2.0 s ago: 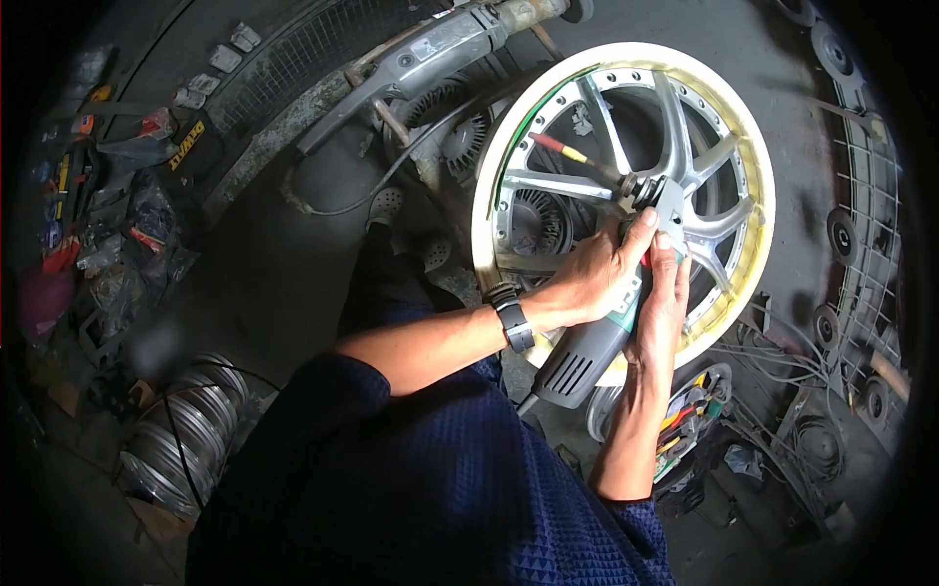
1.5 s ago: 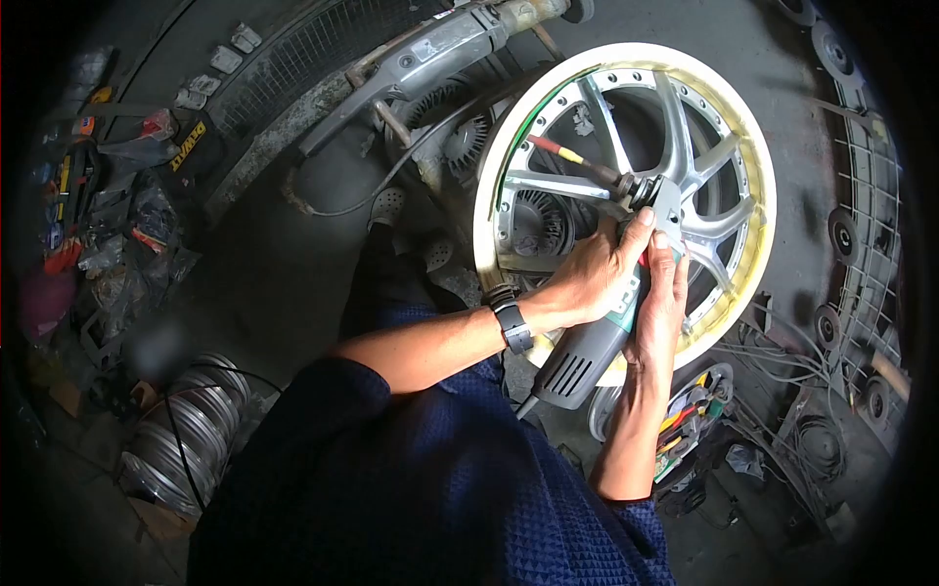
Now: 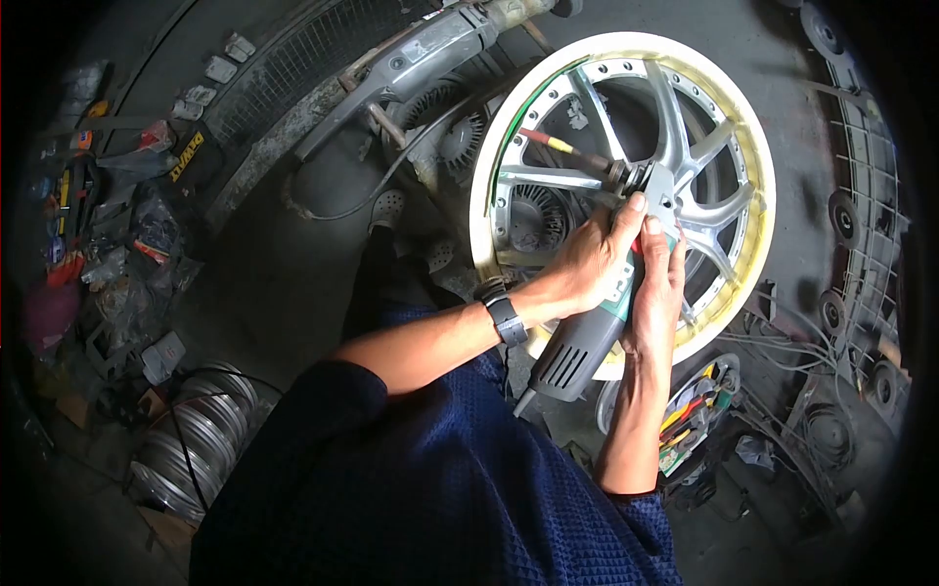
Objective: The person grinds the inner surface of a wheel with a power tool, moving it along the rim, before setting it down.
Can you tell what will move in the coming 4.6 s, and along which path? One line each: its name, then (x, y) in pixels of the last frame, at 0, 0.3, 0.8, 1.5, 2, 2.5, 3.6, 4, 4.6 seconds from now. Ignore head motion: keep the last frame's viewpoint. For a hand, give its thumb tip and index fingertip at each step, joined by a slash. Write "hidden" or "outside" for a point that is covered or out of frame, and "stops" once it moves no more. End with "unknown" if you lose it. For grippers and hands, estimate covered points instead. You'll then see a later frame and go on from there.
green and grey angle grinder with sanding bit: (613, 287) (612, 279) (612, 292) (610, 291) (608, 294) (611, 289) (592, 305) (580, 304) (576, 286)
left hand: (630, 194)/(629, 221) (634, 189)/(634, 218) (632, 203)/(618, 231) (634, 205)/(625, 233) (626, 202)/(615, 234) (629, 199)/(629, 216) (638, 228)/(613, 246) (631, 229)/(602, 247) (634, 211)/(601, 234)
right hand: (653, 216)/(661, 204) (656, 214)/(661, 204) (650, 224)/(656, 210) (656, 225)/(660, 215) (650, 225)/(654, 212) (652, 222)/(658, 212) (643, 261)/(638, 240) (634, 262)/(635, 250) (634, 244)/(639, 239)

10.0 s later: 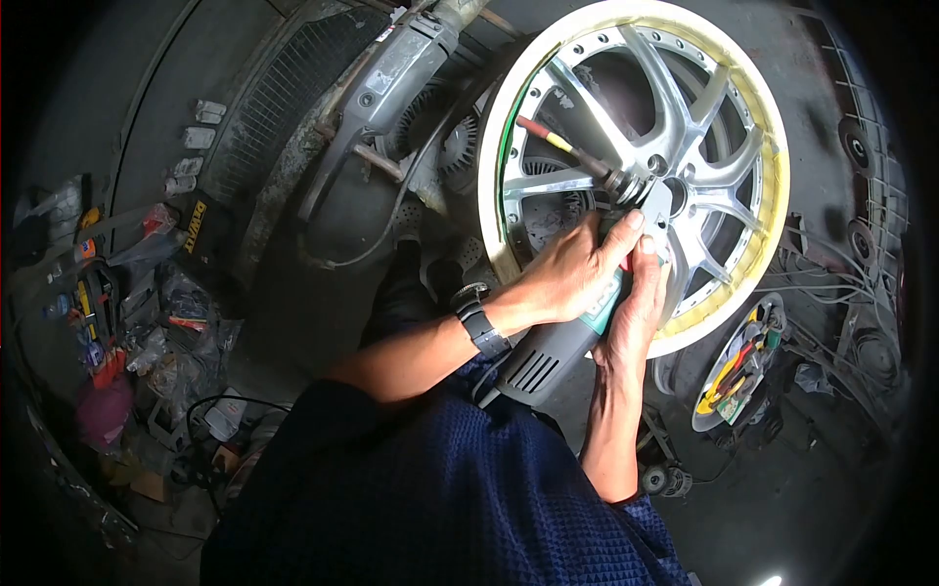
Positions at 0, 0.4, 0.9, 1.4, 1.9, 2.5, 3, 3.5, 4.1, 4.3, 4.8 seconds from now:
left hand: (631, 214)/(615, 232) (635, 196)/(619, 222) (635, 210)/(618, 227) (632, 211)/(617, 230) (639, 202)/(624, 221) (640, 202)/(622, 226) (643, 206)/(624, 226) (632, 222)/(626, 245) (629, 219)/(617, 239) (627, 228)/(618, 254) (630, 212)/(621, 232)

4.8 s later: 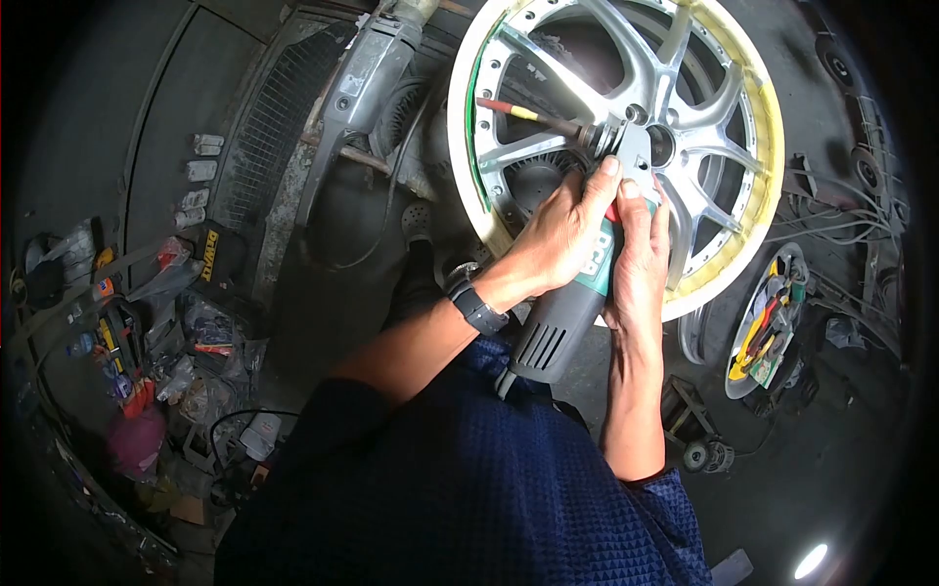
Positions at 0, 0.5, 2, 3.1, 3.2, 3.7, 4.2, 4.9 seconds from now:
green and grey angle grinder with sanding bit: (594, 258) (589, 247) (619, 260) (629, 243) (629, 244) (628, 245) (622, 245) (633, 253)
left hand: (604, 158)/(608, 187) (603, 148)/(609, 191) (614, 155)/(626, 190) (628, 139)/(624, 169) (623, 140)/(627, 174) (624, 143)/(626, 170) (616, 145)/(622, 172) (620, 149)/(629, 186)
right hand: (630, 180)/(641, 169) (625, 172)/(636, 163) (643, 175)/(650, 160) (656, 160)/(651, 150) (657, 157)/(652, 149) (657, 162)/(643, 154) (647, 162)/(653, 149) (647, 169)/(651, 148)

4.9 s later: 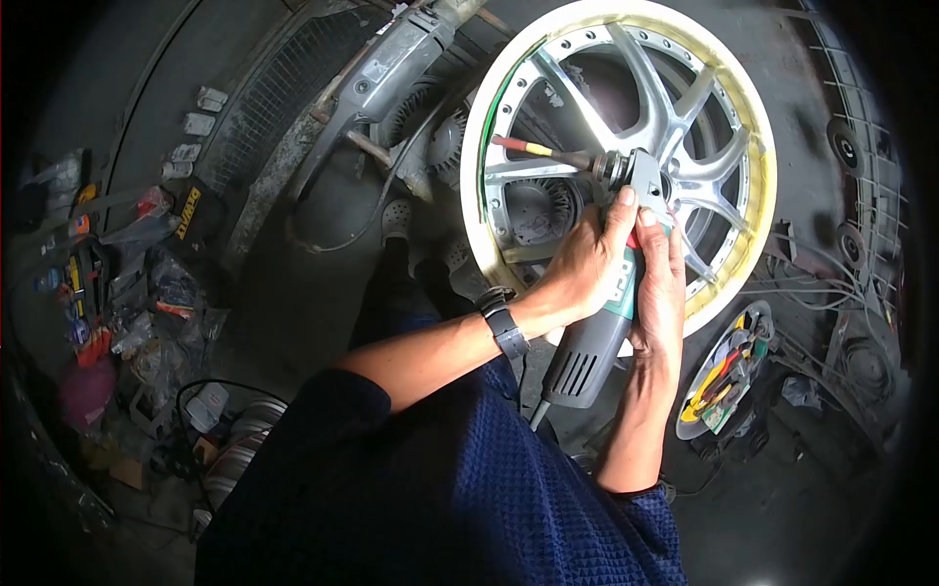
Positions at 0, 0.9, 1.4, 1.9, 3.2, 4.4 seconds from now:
green and grey angle grinder with sanding bit: (616, 286) (632, 272) (633, 275) (635, 276) (643, 272) (662, 269)
left hand: (625, 189)/(623, 223) (624, 173)/(632, 201) (621, 175)/(630, 204) (618, 179)/(634, 196) (622, 171)/(635, 194) (644, 174)/(647, 199)
right hand: (646, 211)/(650, 192) (652, 191)/(657, 174) (649, 192)/(657, 173) (647, 192)/(653, 173) (652, 186)/(656, 168) (671, 182)/(671, 163)

